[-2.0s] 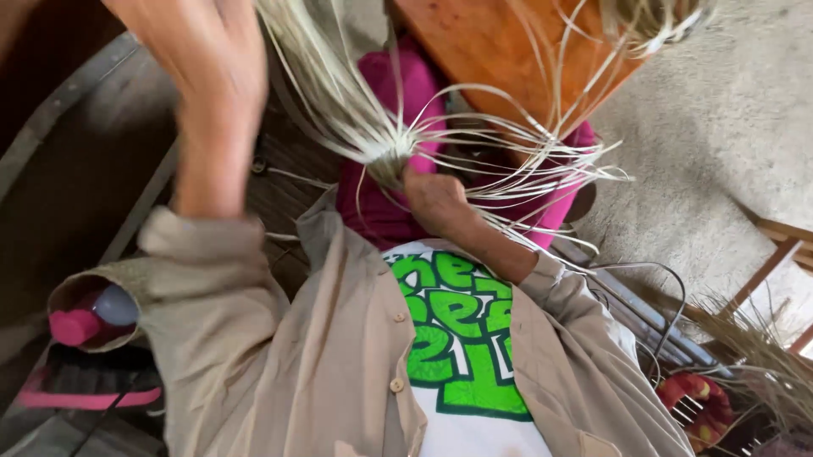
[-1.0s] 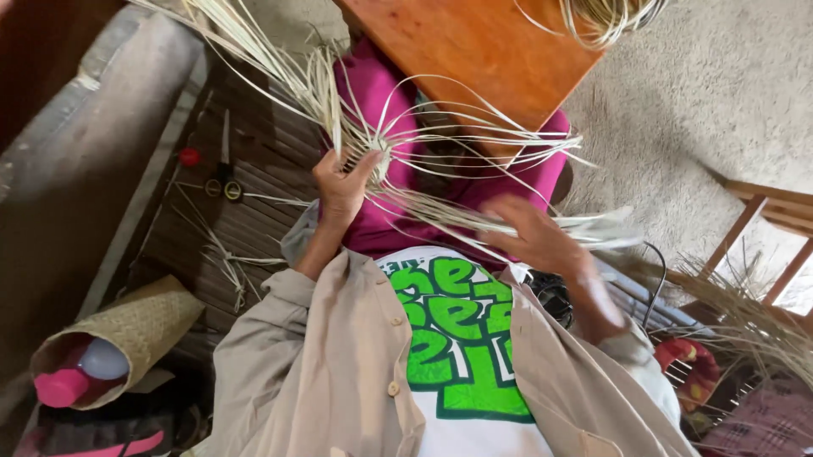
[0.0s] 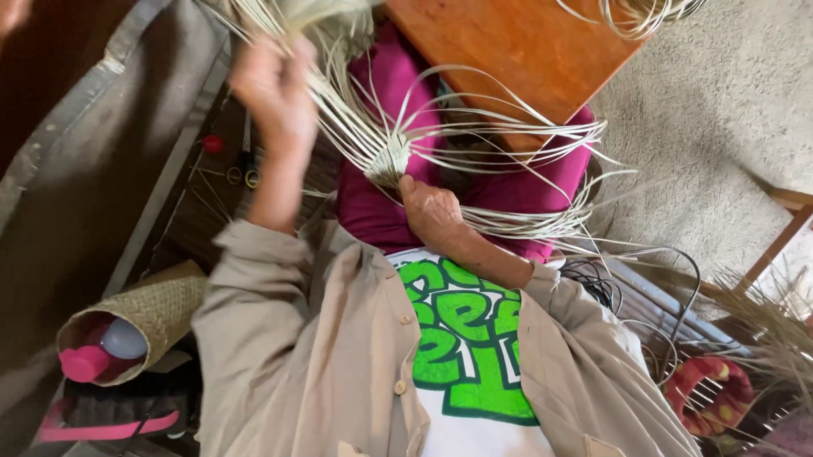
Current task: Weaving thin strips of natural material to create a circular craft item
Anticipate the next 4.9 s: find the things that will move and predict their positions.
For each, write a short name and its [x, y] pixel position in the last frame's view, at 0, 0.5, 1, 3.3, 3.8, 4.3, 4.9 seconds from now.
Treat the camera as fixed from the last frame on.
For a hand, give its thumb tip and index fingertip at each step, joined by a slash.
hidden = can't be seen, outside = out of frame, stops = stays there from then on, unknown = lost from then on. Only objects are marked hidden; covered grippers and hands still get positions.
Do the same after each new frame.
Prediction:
single thin pale strip: hidden hidden hidden [492, 189] [569, 122] [324, 6] [345, 134]
left hand: [300, 44]/[297, 73] [296, 83]/[272, 98] [399, 155]/[373, 164] [479, 193]/[482, 192] [381, 119]/[394, 129] [311, 113]/[289, 107] [353, 126]/[341, 141]
right hand: [414, 195]/[410, 192] [400, 189]/[399, 188] [406, 145]/[407, 118] [506, 195]/[499, 197] [782, 149]/[794, 145] [543, 143]/[535, 136] [464, 106]/[457, 109]

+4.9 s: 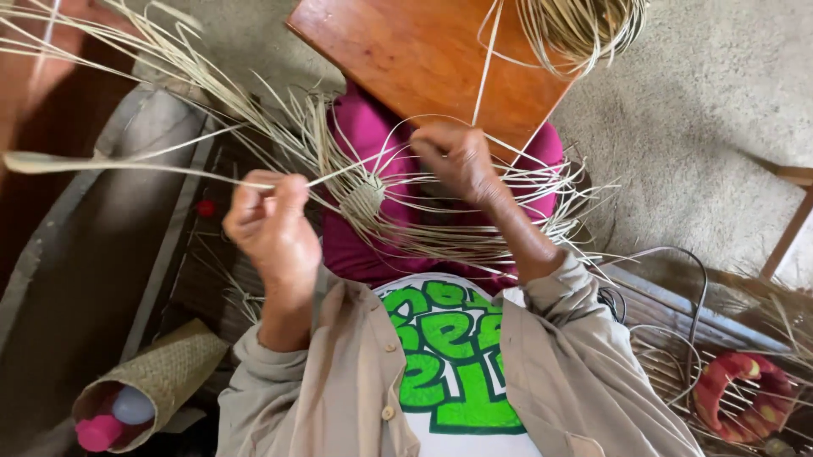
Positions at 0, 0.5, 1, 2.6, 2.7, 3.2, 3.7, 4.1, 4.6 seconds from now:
single thin pale strip: [299, 185] [308, 151] [282, 168] [170, 168] [273, 181] [242, 227] [235, 233] [236, 253] [245, 271]
left hand: [302, 179]/[292, 193] [109, 228]/[109, 248] [355, 166]/[348, 179] [237, 142]/[235, 144] [351, 168]/[351, 169] [360, 192]/[349, 196] [339, 199]/[333, 200] [349, 203]/[343, 203] [342, 205]/[340, 210]
right hand: [411, 143]/[405, 146] [523, 55]/[521, 79] [379, 180]/[369, 153] [448, 200]/[441, 195] [393, 197]/[388, 197] [387, 173]/[382, 171] [507, 101]/[503, 100] [371, 245]/[356, 213] [392, 224]/[393, 174]

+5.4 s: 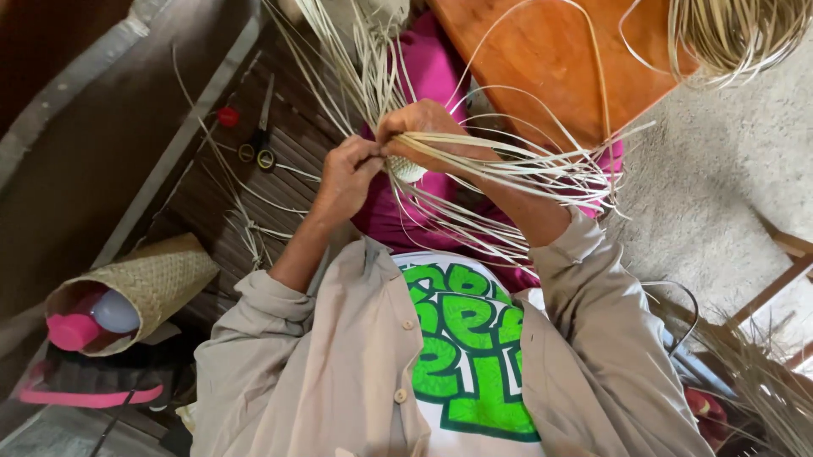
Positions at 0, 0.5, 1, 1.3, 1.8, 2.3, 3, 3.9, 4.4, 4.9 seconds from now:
small woven piece with radiating strips: [405, 163] [403, 173] [411, 170] [408, 171] [408, 173] [401, 178] [395, 185] [401, 186] stops
left hand: [384, 159]/[383, 154] [387, 157]/[391, 155] [391, 164]/[391, 158] [394, 162]/[390, 160] [394, 167]/[393, 163] [386, 159]/[387, 157] [385, 161]/[388, 159] [390, 162]/[391, 160] [394, 178]/[392, 168] [387, 173]/[389, 169]
right hand: [382, 154]/[383, 150] [390, 167]/[390, 166] [389, 141]/[383, 147] [389, 147]/[387, 153] [394, 152]/[390, 145] [391, 153]/[386, 141] [387, 173]/[387, 164] [395, 167]/[396, 168] [385, 161]/[386, 158] [397, 163]/[391, 155]

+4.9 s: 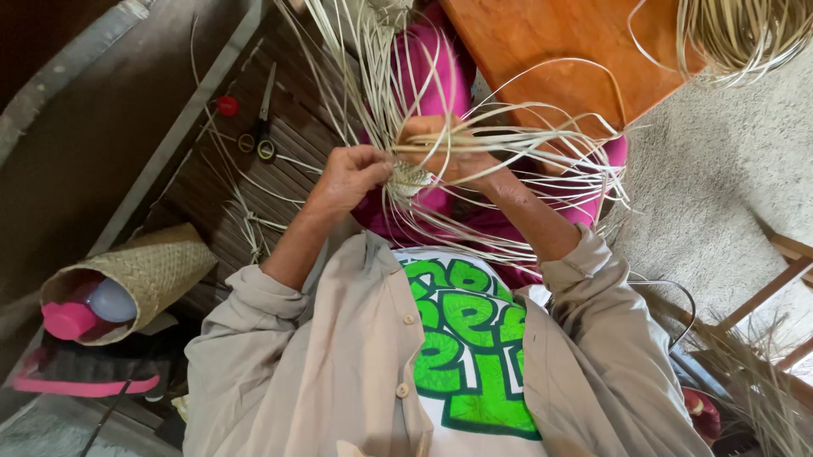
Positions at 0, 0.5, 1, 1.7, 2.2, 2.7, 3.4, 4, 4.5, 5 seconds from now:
small woven piece with radiating strips: [408, 175] [404, 186] [407, 183] [409, 179] [403, 180] [406, 180] [403, 184] [408, 177] [420, 154] [421, 160]
left hand: [391, 166]/[393, 162] [394, 174]/[394, 166] [399, 166]/[397, 165] [403, 167]/[403, 162] [398, 159]/[401, 158] [402, 163]/[403, 155] [395, 170]/[398, 165] [409, 168]/[410, 160] [413, 151]/[413, 144] [420, 141]/[411, 143]
right hand: [401, 156]/[396, 147] [393, 160]/[386, 156] [401, 165]/[390, 165] [393, 158]/[394, 145] [405, 167]/[403, 156] [412, 145]/[407, 144] [402, 148]/[408, 163] [409, 162]/[412, 156] [400, 179]/[402, 155] [631, 164]/[622, 189]

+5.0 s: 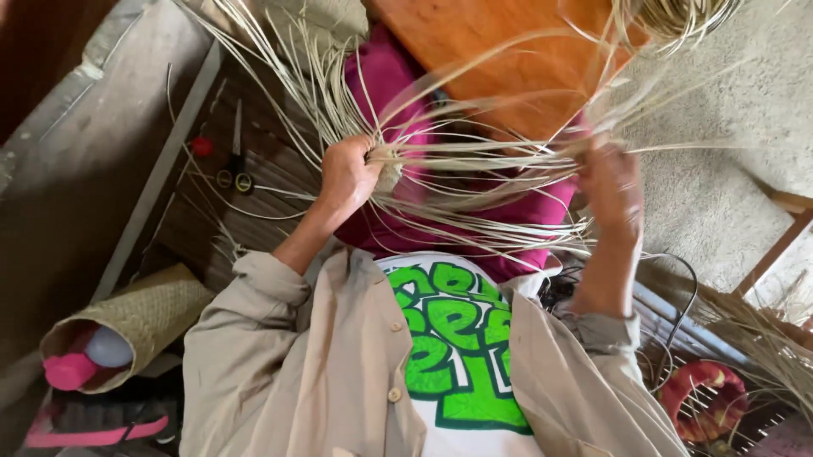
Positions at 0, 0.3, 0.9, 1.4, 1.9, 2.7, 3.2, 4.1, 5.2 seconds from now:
single thin pale strip: hidden hidden hidden hidden hidden hidden [625, 49] [586, 74] [462, 69]
left hand: [384, 152]/[376, 155] [390, 153]/[385, 135] [248, 68]/[246, 83] [276, 29]/[280, 28] [344, 127]/[328, 144] [304, 131]/[301, 138] [304, 126]/[303, 133] [302, 120]/[302, 126] [402, 167]/[412, 176]
right hand: [585, 143]/[582, 169] [415, 236]/[409, 210] [399, 214]/[413, 215] [426, 225]/[443, 232] [405, 226]/[404, 219] [651, 63]/[661, 60] [622, 56]/[629, 59] [579, 114]/[586, 113] [525, 197]/[523, 198]

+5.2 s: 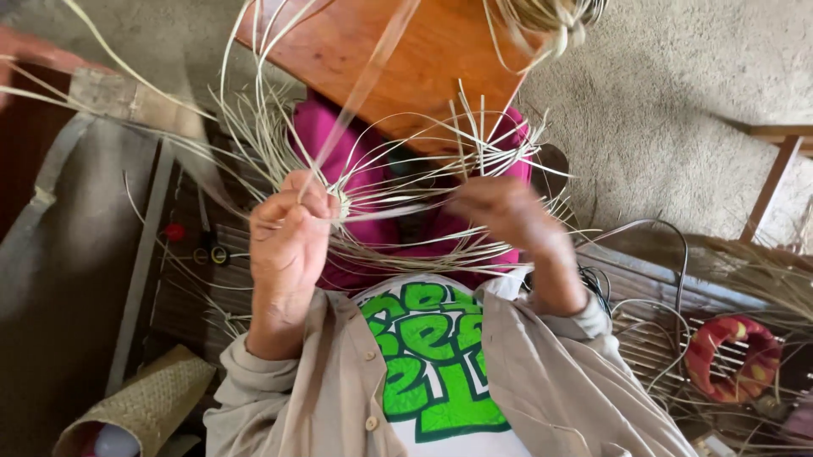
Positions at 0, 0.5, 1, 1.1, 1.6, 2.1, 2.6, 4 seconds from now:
single thin pale strip: [349, 114] [287, 217] [287, 178] [312, 181] [318, 140] [287, 117] [324, 99] [355, 199]
tied bundle of dried strips: [549, 20] [478, 41] outside stops
left hand: [313, 214]/[327, 219] [349, 204]/[355, 213] [326, 182]/[337, 181] [347, 160]/[354, 159] [342, 131]/[345, 133] [194, 80]/[205, 81] [110, 65]/[119, 74] [342, 207]/[336, 219]
right hand: [452, 208]/[452, 209] [480, 98]/[490, 65] [481, 50]/[483, 20] [379, 143]/[366, 125] [366, 183]/[353, 186] [486, 209]/[471, 212] [627, 151]/[613, 173] [360, 210]/[357, 208]

